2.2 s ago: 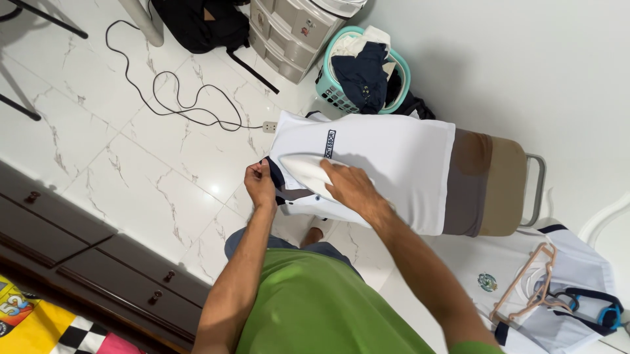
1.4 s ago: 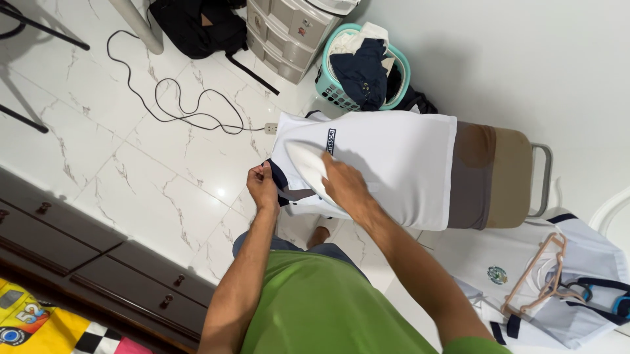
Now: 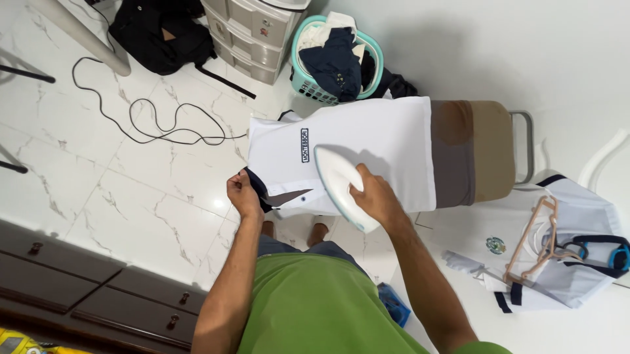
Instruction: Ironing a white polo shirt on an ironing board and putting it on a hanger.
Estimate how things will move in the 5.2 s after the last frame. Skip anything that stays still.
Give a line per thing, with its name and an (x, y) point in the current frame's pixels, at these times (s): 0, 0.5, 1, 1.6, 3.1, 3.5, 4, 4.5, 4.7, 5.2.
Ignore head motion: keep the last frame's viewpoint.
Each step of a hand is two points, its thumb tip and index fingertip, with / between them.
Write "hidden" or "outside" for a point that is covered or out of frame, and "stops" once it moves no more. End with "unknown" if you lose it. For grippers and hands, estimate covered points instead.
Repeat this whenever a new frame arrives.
white clothes iron: (344, 186) (328, 141) (359, 172) (407, 208) (500, 187) (506, 208) (511, 211) (515, 205) (512, 205) (510, 209)
white polo shirt with navy collar and text patch: (354, 146) (345, 170) (345, 151) (343, 162) (352, 156) (346, 155) (336, 145) (332, 153) stops
left hand: (242, 171)/(244, 177) (240, 173)/(242, 179) (241, 173)/(243, 179) (237, 173)/(239, 178) (400, 217)/(397, 217) (434, 225)/(420, 232) (430, 214)/(426, 221) (433, 204)/(424, 213) (428, 202)/(423, 211) (434, 207)/(426, 209)
right hand: (350, 188)/(354, 175) (337, 143)/(341, 126) (372, 178)/(368, 161) (414, 207)/(408, 190) (506, 191)/(511, 187) (511, 211)/(516, 208) (517, 213)/(521, 211) (520, 207)/(523, 203) (518, 207)/(521, 202) (514, 213)/(518, 204)

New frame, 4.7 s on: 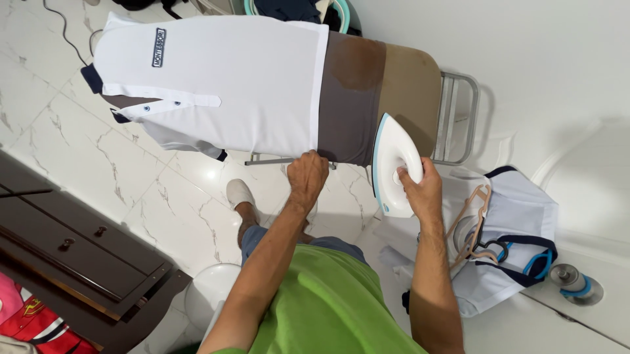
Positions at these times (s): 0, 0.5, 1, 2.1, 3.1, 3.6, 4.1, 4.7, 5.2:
white clothes iron: (396, 166) (391, 169) (314, 177) (318, 190) (272, 161) (287, 171) (305, 186) (419, 166) (427, 114)
white polo shirt with navy collar and text patch: (217, 87) (224, 87) (225, 85) (220, 80) (212, 76) (208, 76) (209, 72) (213, 59) (219, 60)
left hand: (319, 157)/(314, 167) (323, 163)/(319, 166) (149, 119)/(122, 121) (267, 89)/(288, 86) (309, 83)/(310, 84) (306, 83)/(310, 85) (306, 91)/(315, 87) (329, 159)/(334, 157) (342, 150)/(344, 146)
right hand: (399, 168)/(407, 164) (392, 173)/(402, 165) (313, 180)/(325, 172) (314, 191)/(330, 190) (267, 168)/(283, 166) (287, 178)/(302, 175) (308, 190)/(321, 188) (427, 164)/(439, 163) (435, 107)/(449, 103)

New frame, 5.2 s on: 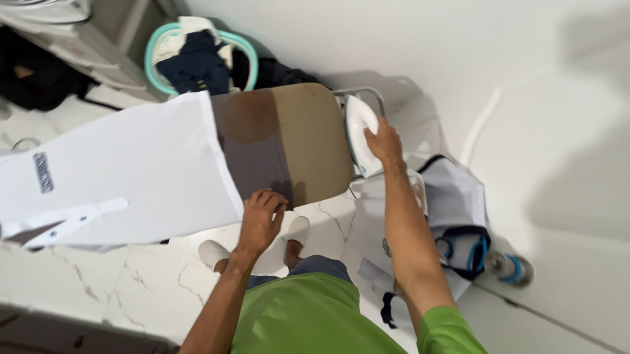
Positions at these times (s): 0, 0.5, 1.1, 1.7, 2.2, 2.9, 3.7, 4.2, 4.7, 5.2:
white clothes iron: (361, 136) (367, 125) (380, 127) stops
white polo shirt with navy collar and text patch: (123, 172) (116, 182) (132, 173) (113, 179) (128, 173) (134, 180) (147, 177) (142, 173) (145, 175) (132, 171)
left hand: (283, 208)/(284, 203) (113, 236)/(100, 232) (75, 237)/(72, 231) outside (10, 194)/(14, 197) (20, 202)/(26, 216) outside (29, 164)/(19, 169) (50, 157)/(25, 152) outside
right hand: (365, 129)/(378, 120) (368, 120)/(383, 109) (261, 198)/(269, 202) (249, 152)/(252, 157) (223, 96)/(241, 101) (207, 63)/(212, 66) (234, 71)/(234, 65) (219, 100)/(227, 108) (215, 85)/(221, 95) (224, 73)/(227, 77)

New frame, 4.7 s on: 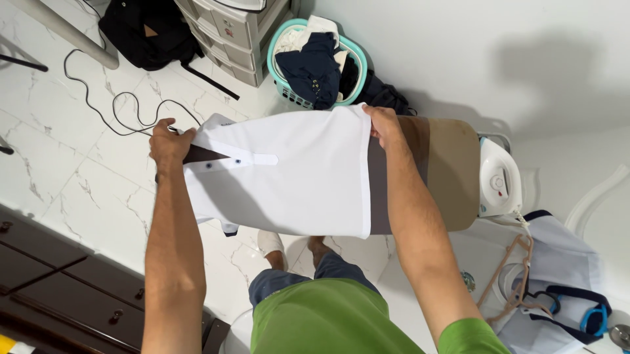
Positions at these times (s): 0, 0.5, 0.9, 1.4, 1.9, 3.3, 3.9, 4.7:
white clothes iron: (498, 179) (498, 179) (498, 179) (498, 179) (498, 179) (498, 179) (481, 169) (340, 209)
white polo shirt with navy collar and text patch: (281, 174) (275, 171) (275, 175) (279, 171) (273, 173) (283, 160) (267, 164) (267, 164)
left hand: (194, 134)/(172, 123) (170, 105)/(156, 97) (188, 125)/(168, 110) (165, 183)/(158, 186) (156, 150)/(148, 152) (366, 237)/(369, 217) (391, 227)/(390, 211) (207, 185)/(189, 175)
right hand: (363, 106)/(362, 115) (373, 96)/(371, 99) (369, 107)/(376, 103) (365, 191)/(373, 176) (370, 115)/(378, 109) (429, 212)/(433, 208) (491, 172)/(500, 162) (350, 216)/(352, 198)

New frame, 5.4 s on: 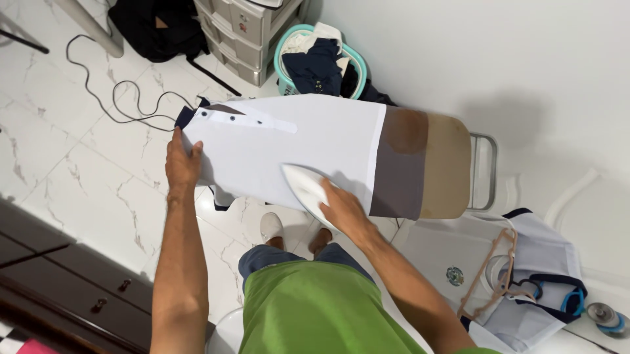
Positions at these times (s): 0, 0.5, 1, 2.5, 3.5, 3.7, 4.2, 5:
white clothes iron: (310, 193) (329, 188) (345, 173) (473, 168) (500, 169) stops
white polo shirt with navy collar and text patch: (285, 149) (282, 149) (279, 149) (310, 148) (291, 159) (290, 159) (291, 160) (232, 149)
left hand: (201, 143)/(176, 128) (199, 143)/(174, 128) (195, 144)/(172, 129) (384, 190)/(385, 175) (185, 122)/(168, 116) (191, 127)/(188, 128) (177, 122)/(185, 139) (119, 135)/(111, 109)
right hand: (322, 204)/(321, 181) (337, 198)/(345, 179) (352, 179)/(369, 164) (495, 164)/(503, 157) (375, 135)/(378, 141) (374, 133)/(378, 138) (372, 177)/(375, 182) (320, 200)/(327, 201)

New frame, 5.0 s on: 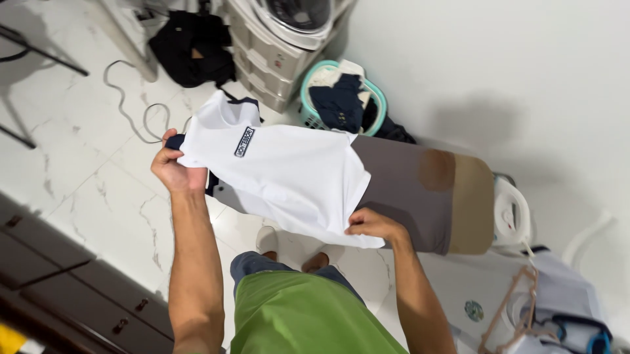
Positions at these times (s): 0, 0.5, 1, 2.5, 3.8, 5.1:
white polo shirt with navy collar and text patch: (281, 177) (165, 215) (139, 282) outside outside outside
left hand: (178, 154)/(174, 131) (83, 235)/(76, 224) (110, 283)/(113, 265) (133, 347)/(118, 353) (470, 324)/(485, 322) (538, 288)/(547, 290)
right hand: (346, 233)/(353, 234) (243, 184)/(242, 168) (156, 238)/(121, 194) (146, 297)/(107, 303) outside/(497, 351) outside

